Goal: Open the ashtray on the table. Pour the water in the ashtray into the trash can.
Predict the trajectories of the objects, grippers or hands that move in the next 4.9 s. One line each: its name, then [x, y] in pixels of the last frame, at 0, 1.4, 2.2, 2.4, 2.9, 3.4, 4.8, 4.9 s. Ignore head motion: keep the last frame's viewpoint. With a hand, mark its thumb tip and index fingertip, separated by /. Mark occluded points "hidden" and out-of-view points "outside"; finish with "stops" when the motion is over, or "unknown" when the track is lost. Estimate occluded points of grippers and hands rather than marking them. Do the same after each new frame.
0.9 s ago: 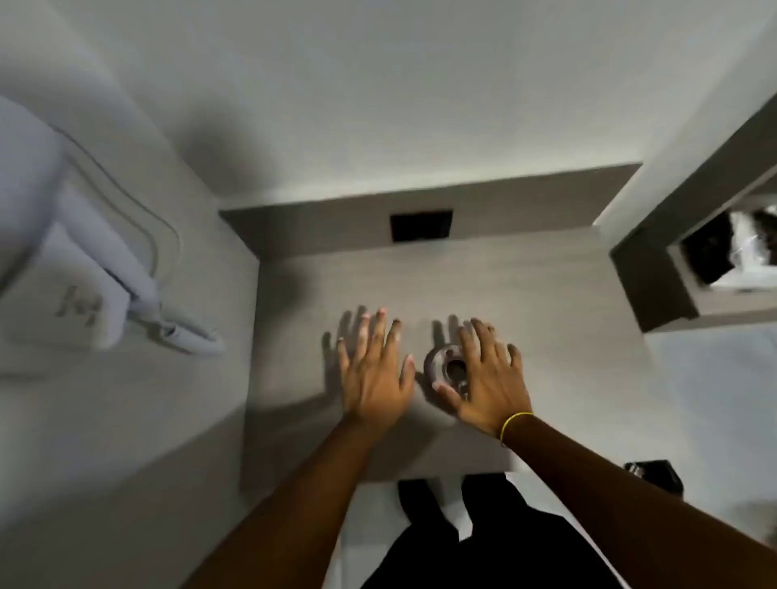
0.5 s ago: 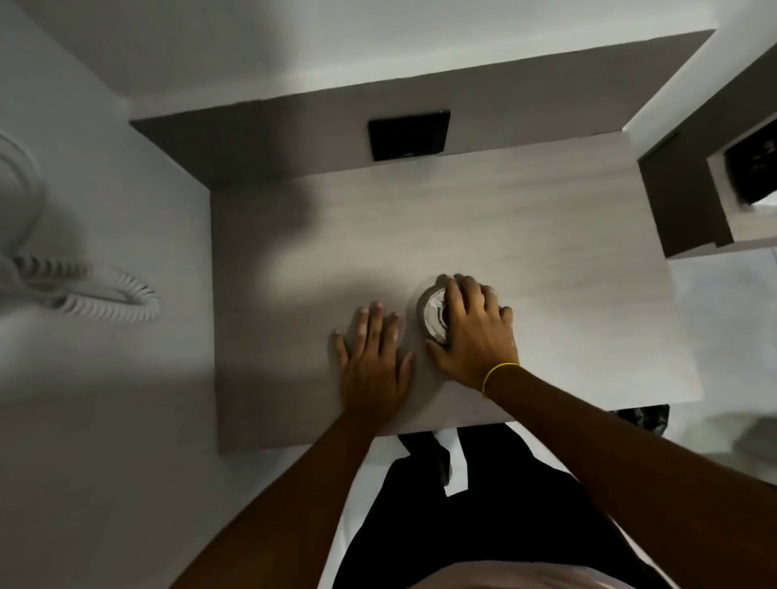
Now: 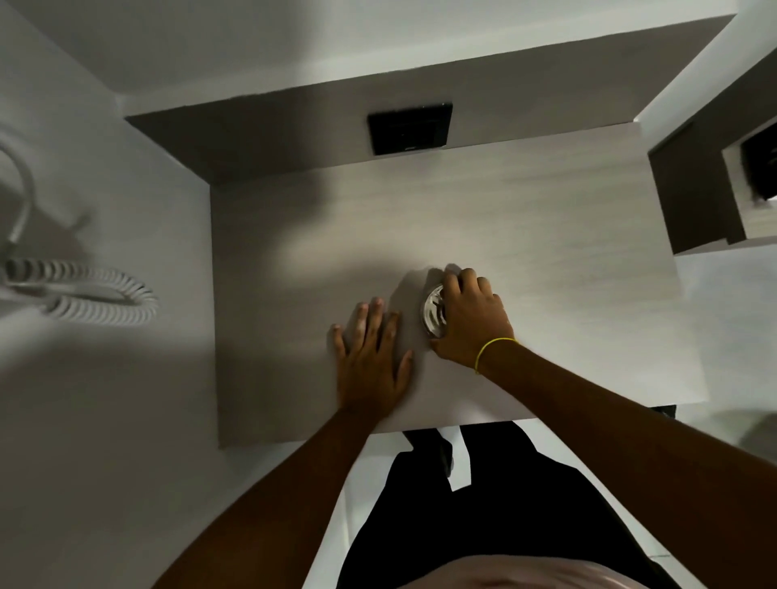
ring-shaped metal ashtray lid: [449, 311] [529, 297] [537, 299] stops
round metal ashtray bowl: hidden [452, 314] [482, 293] [597, 292] outside [762, 470] [648, 409] [644, 407]
left hand: [408, 352]/[390, 311] [405, 350]/[387, 311] [405, 349]/[390, 312] [406, 349]/[392, 313] [587, 316]/[583, 275] outside [602, 422]/[626, 400] [602, 423]/[625, 400]
right hand: [434, 347]/[450, 282] [506, 320]/[535, 269] [525, 293]/[510, 270] [627, 313]/[631, 275] outside [771, 503]/outside [654, 418]/[659, 388] [651, 419]/[657, 393]

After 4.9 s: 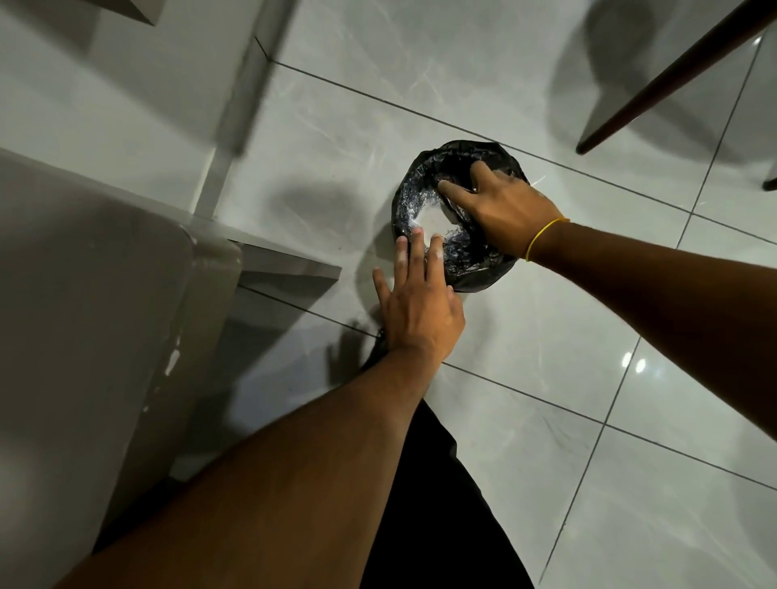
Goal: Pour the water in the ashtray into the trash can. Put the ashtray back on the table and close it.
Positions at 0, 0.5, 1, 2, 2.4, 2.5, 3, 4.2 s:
round metal ashtray bowl: [459, 206] [443, 214] [435, 220] [532, 128] hidden hidden outside outside
left hand: [447, 289]/[430, 234] [448, 296]/[432, 244] [447, 297]/[432, 244] [498, 219]/outside unknown
right hand: [479, 209]/[444, 177] [472, 207]/[414, 201] [463, 207]/[424, 195] [597, 144]/[599, 83] unknown

